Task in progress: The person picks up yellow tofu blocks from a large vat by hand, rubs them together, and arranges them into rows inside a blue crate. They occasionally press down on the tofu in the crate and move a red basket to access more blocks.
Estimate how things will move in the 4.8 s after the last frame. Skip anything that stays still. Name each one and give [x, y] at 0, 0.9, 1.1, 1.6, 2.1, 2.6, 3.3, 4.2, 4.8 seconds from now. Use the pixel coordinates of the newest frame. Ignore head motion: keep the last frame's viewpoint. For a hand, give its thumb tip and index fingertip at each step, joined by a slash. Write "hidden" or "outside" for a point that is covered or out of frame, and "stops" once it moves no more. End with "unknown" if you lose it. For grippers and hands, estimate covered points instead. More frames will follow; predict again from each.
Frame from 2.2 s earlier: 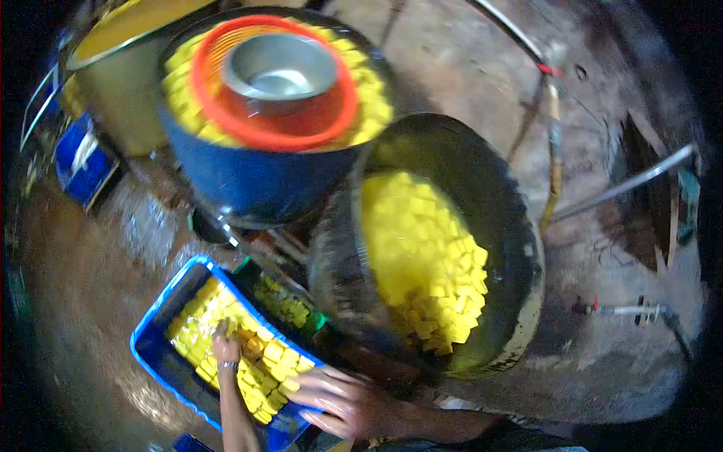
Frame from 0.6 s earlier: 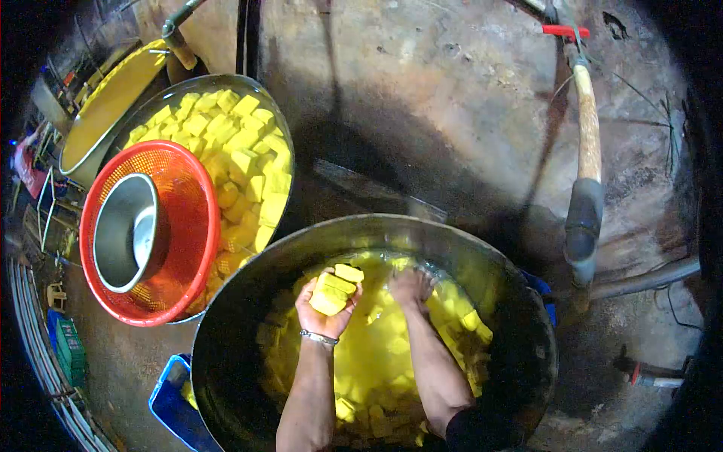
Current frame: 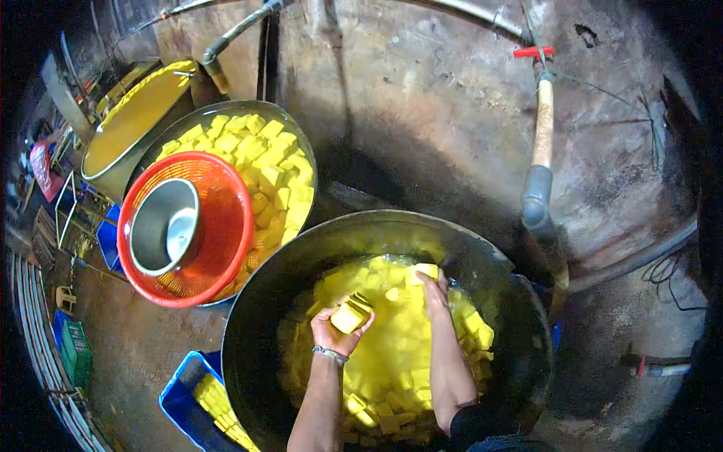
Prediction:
bunch of yellow tofu blocks: [351, 314] outside [201, 445] [223, 423] hidden hidden hidden hidden hidden
bunch of yellow tofu blocks: hidden hidden hidden hidden hidden hidden [368, 341] [370, 314] [203, 448]
left hand: [334, 304]/[346, 293] [187, 436]/[189, 426] [201, 421]/[204, 414] [224, 433]/[237, 423] [202, 418]/[207, 410] [393, 379]/[382, 367] [364, 334]/[374, 331] [353, 298]/[368, 288] [186, 440]/[191, 428]
right hand: [417, 270]/[424, 264] outside outside/[177, 437] [205, 423]/[203, 404] outside/[183, 445] [411, 399]/[416, 393] [411, 348]/[409, 327] [435, 349]/[444, 328] outside

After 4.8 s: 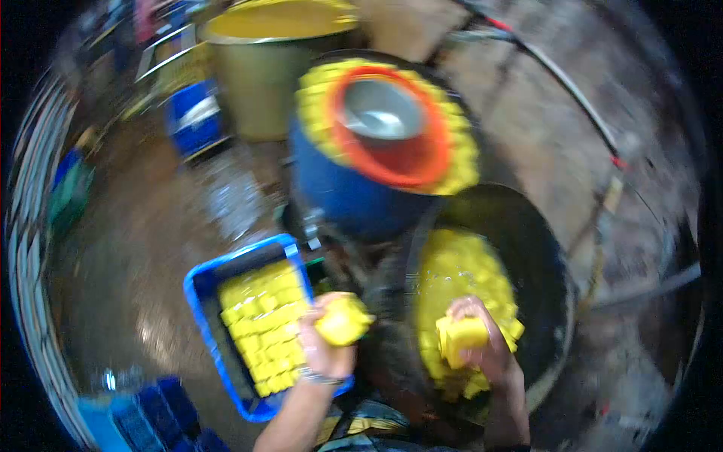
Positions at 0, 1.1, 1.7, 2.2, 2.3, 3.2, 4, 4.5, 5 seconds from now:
bunch of yellow tofu blocks: [343, 320] [262, 306] hidden hidden hidden hidden hidden hidden hidden
bunch of yellow tofu blocks: hidden hidden hidden hidden hidden [465, 273] [473, 253] [502, 264] [240, 310]
left hand: [324, 306]/[338, 292] [255, 315]/[256, 305] [255, 306]/[250, 293] [483, 276]/[482, 267] [459, 284]/[459, 277] [451, 264]/[457, 261] [466, 240]/[475, 236] [479, 245]/[500, 238] [237, 288]/[251, 277]
right hand: [457, 351]/[454, 318] [262, 303]/[272, 284] [375, 370]/[375, 344] [431, 352]/[431, 351] [432, 345]/[432, 342] [472, 271]/[480, 259] [478, 290]/[486, 278] [493, 300]/[501, 271] [219, 332]/[215, 293]

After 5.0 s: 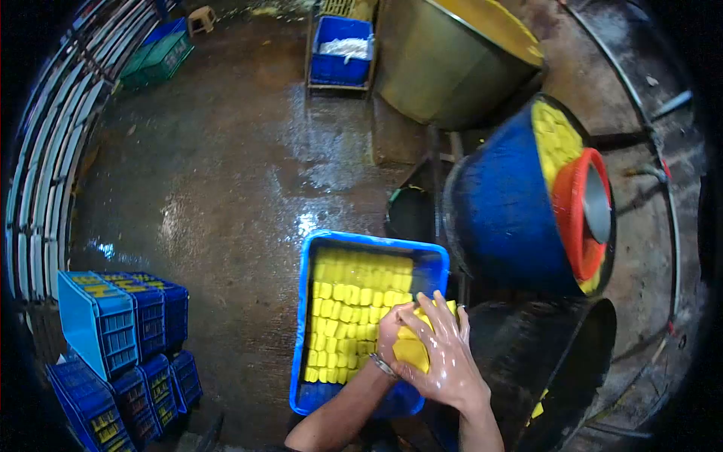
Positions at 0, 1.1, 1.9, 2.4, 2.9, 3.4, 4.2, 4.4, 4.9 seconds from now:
bunch of yellow tofu blocks: hidden hidden hidden [557, 353] [562, 350] [575, 377] [405, 313] [390, 274] hidden
left hand: [406, 298]/[435, 298] [557, 348]/[555, 339] [517, 350]/[511, 346] [557, 335]/[558, 337] [564, 340]/[567, 341] [578, 364]/[583, 364] [390, 285]/[422, 285] [366, 280]/[393, 273] [380, 282]/[384, 274]
right hand: [396, 360]/[410, 311] [540, 421]/[547, 408] [538, 349]/[548, 352] [564, 360]/[567, 353] [520, 392]/[526, 383] [594, 385]/[592, 382] [398, 317]/[409, 287] [376, 271]/[390, 258] [422, 330]/[432, 311]

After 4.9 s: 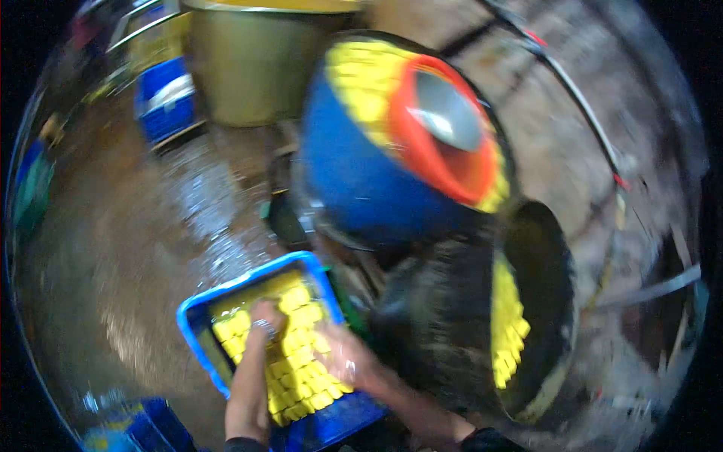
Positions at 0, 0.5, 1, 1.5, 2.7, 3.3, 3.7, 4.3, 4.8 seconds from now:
bunch of yellow tofu blocks: hidden hidden hidden [479, 257] [567, 250] [329, 399] [237, 309] hidden hidden
left hand: [277, 309]/[277, 299] [566, 269]/[564, 249] [448, 274]/[448, 262] [476, 259]/[477, 246] [562, 239]/[568, 229] [302, 368]/[329, 345] [205, 317]/[208, 313] [264, 317]/[258, 312] [535, 293]/[535, 276]
right hand: [315, 350]/[316, 326] [497, 313]/[498, 301] [475, 277]/[478, 256] [475, 278]/[479, 263] [540, 287]/[534, 284] [316, 436]/[324, 390] [259, 293]/[238, 290] [324, 379]/[310, 376] [478, 348]/[478, 340]

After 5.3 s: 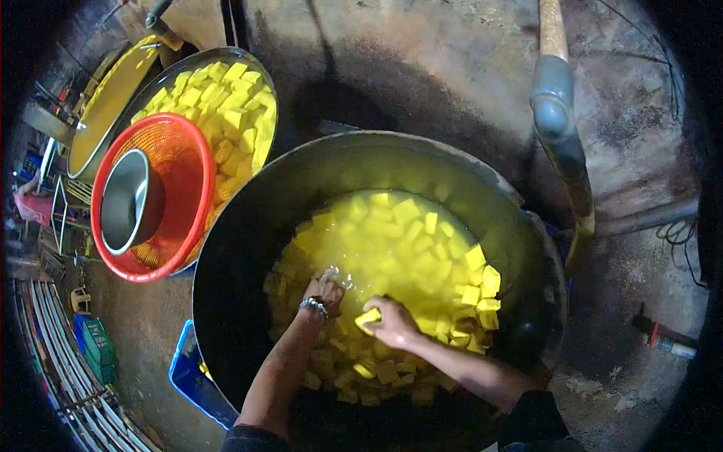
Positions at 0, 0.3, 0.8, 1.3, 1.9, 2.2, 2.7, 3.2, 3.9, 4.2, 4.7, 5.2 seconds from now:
bunch of yellow tofu blocks: hidden hidden [354, 270] [355, 232] [339, 269] [251, 402] [169, 414] [209, 340] hidden hidden hidden hidden
left hand: [338, 291]/[337, 281] [330, 267]/[332, 261] [345, 257]/[355, 250] [332, 223]/[351, 212] [315, 258]/[329, 248] [241, 346]/[248, 335] [166, 406]/[164, 383] [199, 348]/[204, 342] [219, 338]/[214, 327] [192, 377]/[179, 358] [314, 307]/[309, 297] [214, 392]/[190, 348]
right hand: [369, 323]/[365, 308] [364, 297]/[378, 286] [346, 270]/[361, 255] [413, 236]/[428, 214] [404, 275]/[408, 236] [255, 443]/[211, 421] [173, 434]/[162, 417] [208, 322]/[203, 323] outside [335, 350]/[342, 328] [337, 304]/[340, 275] [329, 284]/[328, 272]

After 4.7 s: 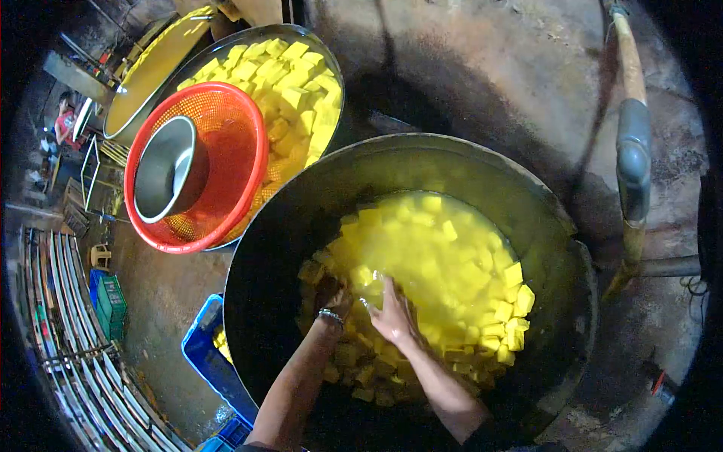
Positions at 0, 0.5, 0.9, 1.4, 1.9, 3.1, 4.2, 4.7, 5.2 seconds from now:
bunch of yellow tofu blocks: hidden [227, 356] [202, 431] [216, 415] [208, 426] [393, 262] [208, 450] [268, 417] hidden
left hand: [346, 300]/[342, 290] [245, 387]/[226, 339] [189, 432]/[192, 422] [200, 414]/[207, 403] [187, 416]/[195, 399] [367, 254]/[390, 233] [199, 427]/[198, 413] [257, 425]/[269, 413] [197, 421]/[202, 415]
right hand: [372, 302]/[380, 273] [369, 281]/[369, 268] [347, 266]/[341, 271] [201, 386]/[192, 366] [355, 384]/[362, 374] [451, 300]/[456, 272] outside [263, 415]/[266, 401] [251, 435]/[249, 424]

